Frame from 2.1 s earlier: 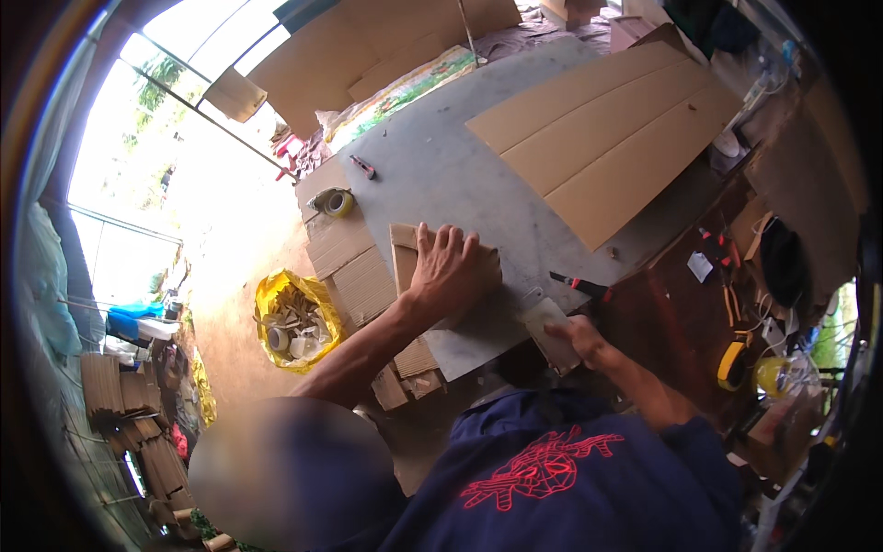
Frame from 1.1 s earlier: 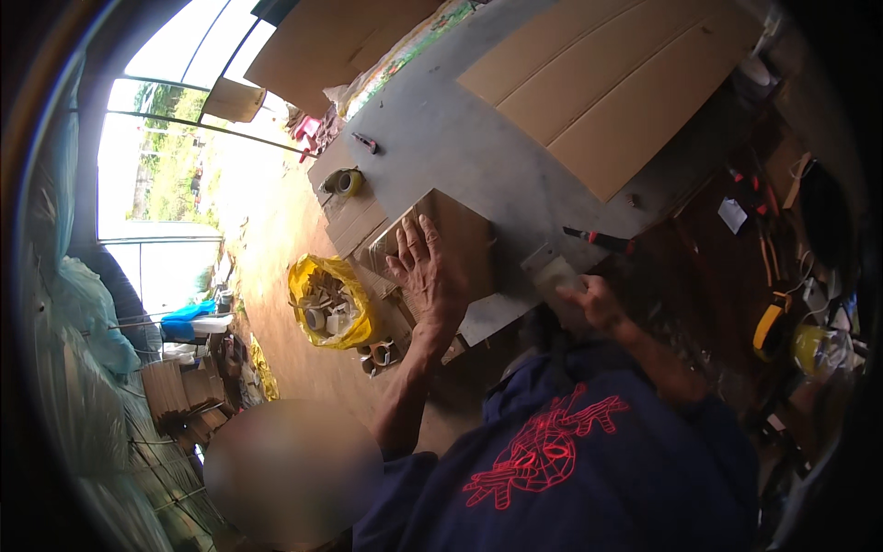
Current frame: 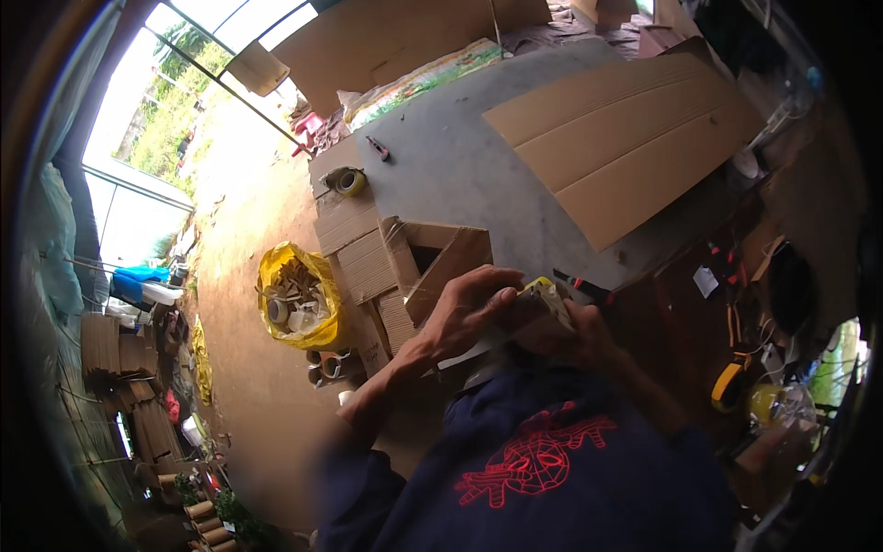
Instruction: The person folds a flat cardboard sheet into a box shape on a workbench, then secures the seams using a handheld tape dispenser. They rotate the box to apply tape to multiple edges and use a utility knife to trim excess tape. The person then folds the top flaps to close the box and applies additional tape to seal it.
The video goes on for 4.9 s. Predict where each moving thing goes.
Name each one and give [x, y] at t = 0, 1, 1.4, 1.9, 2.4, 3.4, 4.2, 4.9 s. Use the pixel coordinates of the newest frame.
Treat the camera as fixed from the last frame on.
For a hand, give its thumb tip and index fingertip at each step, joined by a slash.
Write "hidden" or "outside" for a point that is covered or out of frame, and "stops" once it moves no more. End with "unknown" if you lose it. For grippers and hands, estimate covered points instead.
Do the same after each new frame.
handheld tape dispenser with yellow roll: [541, 312] [398, 269] [397, 252] [445, 245] [431, 250] [425, 276] [448, 284] [495, 297]
left hand: [512, 293]/[517, 277] [481, 304]/[483, 292] [474, 295]/[468, 274] [490, 274]/[492, 261] [469, 244]/[465, 237] [441, 191]/[437, 196] [432, 243]/[433, 238] [457, 266]/[456, 221]
right hand: [543, 342]/[554, 317] [515, 352]/[522, 314] [518, 343]/[524, 300] [526, 329]/[542, 277] [514, 324]/[540, 287] [495, 325]/[498, 338] [494, 327]/[490, 338] [501, 324]/[491, 337]

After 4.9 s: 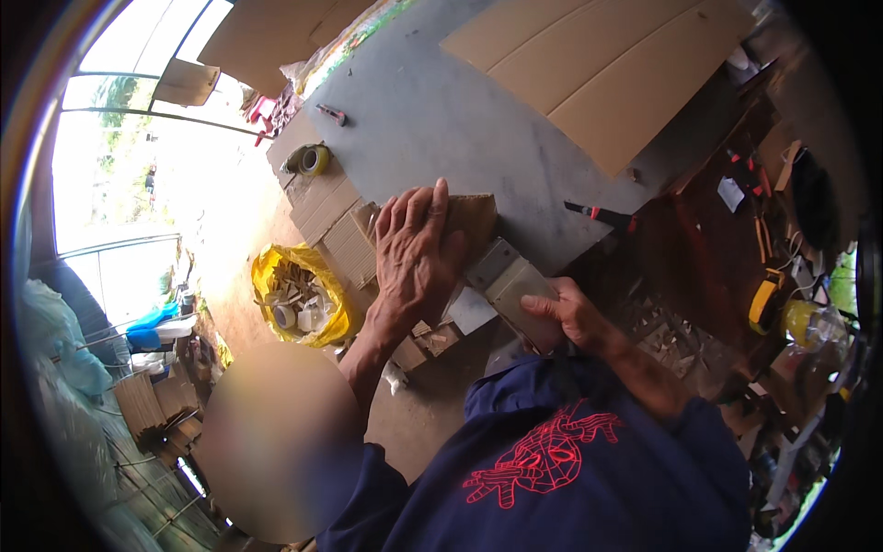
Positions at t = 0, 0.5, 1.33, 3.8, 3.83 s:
triangular cardboard box: [439, 241] [477, 259] [427, 265] [457, 233] [455, 232]
handheld tape dispenser with yellow roll: [517, 294] [541, 317] [532, 293] [757, 250] [757, 250]
left hand: [456, 236]/[442, 182] [452, 235]/[438, 180] [470, 234]/[454, 185] [470, 235]/[431, 208] [471, 235]/[431, 206]
right hand: [526, 296]/[516, 307] [536, 313]/[525, 326] [508, 261]/[498, 259] [669, 232]/[671, 219] [657, 230]/[658, 218]

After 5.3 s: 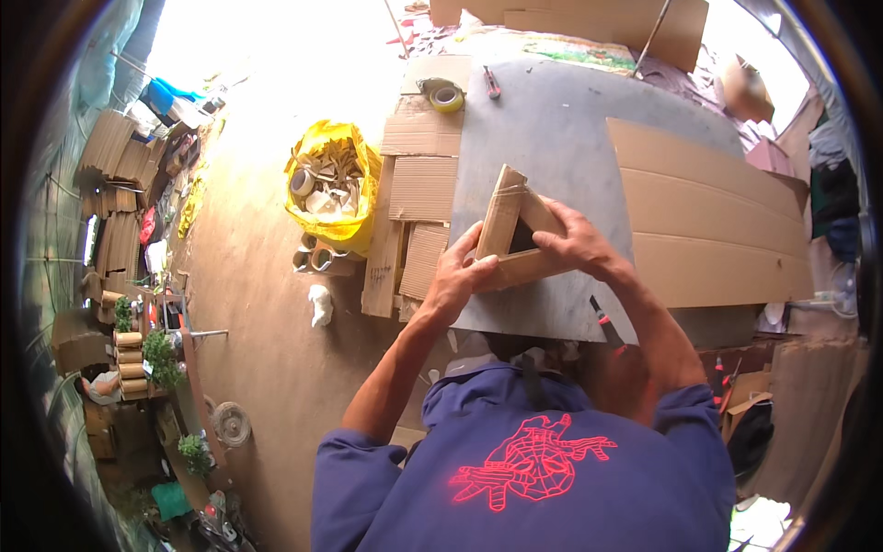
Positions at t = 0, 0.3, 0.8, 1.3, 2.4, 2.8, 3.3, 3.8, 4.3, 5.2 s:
triangular cardboard box: [521, 235] [516, 238] [509, 231] [531, 246] [520, 268] [522, 266] [518, 267] [518, 262] [506, 266] [555, 266]
handheld tape dispenser with yellow roll: [686, 439] [686, 439] [686, 439] [686, 439] [686, 439] [686, 439] [686, 439] [686, 439] [686, 439] [674, 390]
left hand: [492, 257]/[485, 223] [501, 254]/[497, 219] [511, 228]/[480, 192] [514, 222]/[491, 170] [443, 236]/[436, 225] [519, 272]/[517, 254] [560, 269]/[562, 258] [580, 278]/[568, 258] [458, 259]/[452, 237] [595, 362]/[609, 349]
right hand: [534, 233]/[529, 203] [530, 243]/[521, 206] [548, 194]/[531, 197] [578, 307]/[571, 310] [593, 290]/[594, 293] [561, 294]/[560, 296] [566, 372]/[565, 375] [572, 400]/[567, 404] [647, 424]/[660, 420] [647, 400]/[663, 397]

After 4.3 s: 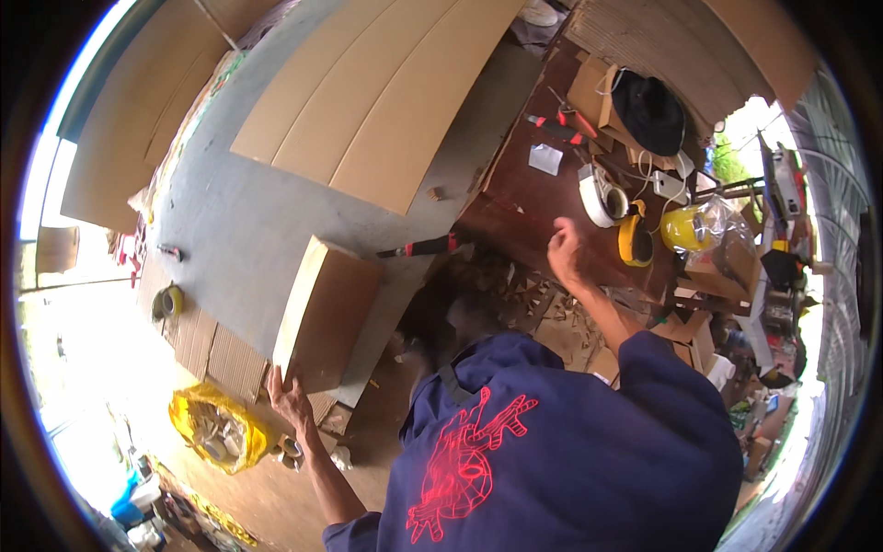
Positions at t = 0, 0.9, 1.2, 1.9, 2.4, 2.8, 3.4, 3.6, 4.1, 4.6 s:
triangular cardboard box: [326, 315] [328, 285] [328, 285] [328, 285] [328, 285] [327, 285] [321, 289] [326, 285] [340, 288] [330, 287]
handheld tape dispenser with yellow roll: [603, 196] [517, 213] [485, 240] [356, 369] [347, 375] [349, 363] [349, 355] [349, 357] [417, 355] [421, 358]
left hand: [294, 370]/[276, 365] [424, 307]/[416, 288] [437, 293]/[420, 257] [306, 345]/[305, 341] [277, 339]/[277, 339] [294, 340]/[292, 339] [299, 345]/[295, 337] [306, 332]/[301, 337] [315, 319]/[307, 326] [292, 314]/[293, 314]
right hand: [557, 235]/[561, 219] [516, 244]/[523, 221] [494, 269]/[493, 244] [373, 378]/[376, 369] [357, 378]/[368, 374] [360, 365]/[369, 365] [352, 359]/[363, 356] [349, 360]/[358, 350] [422, 362]/[426, 351] [426, 363]/[428, 355]

